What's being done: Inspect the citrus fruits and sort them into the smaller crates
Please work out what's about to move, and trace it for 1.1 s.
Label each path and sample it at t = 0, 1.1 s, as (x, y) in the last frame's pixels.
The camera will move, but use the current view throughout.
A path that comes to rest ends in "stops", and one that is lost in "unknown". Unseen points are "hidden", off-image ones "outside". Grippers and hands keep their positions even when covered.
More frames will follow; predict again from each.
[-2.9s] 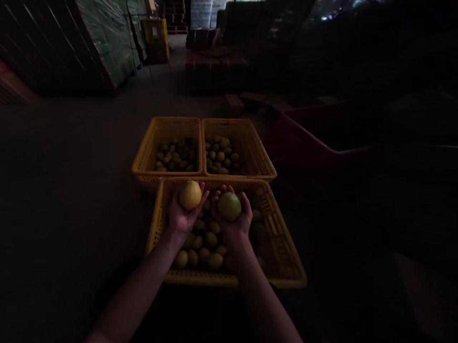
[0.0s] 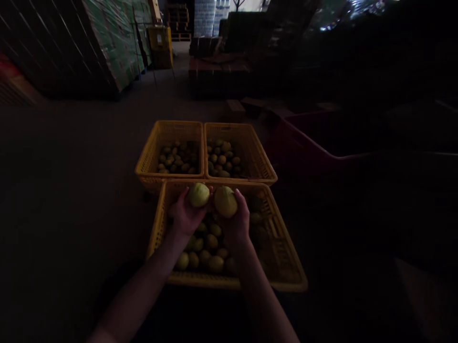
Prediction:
green lemon: (198, 195) (189, 200)

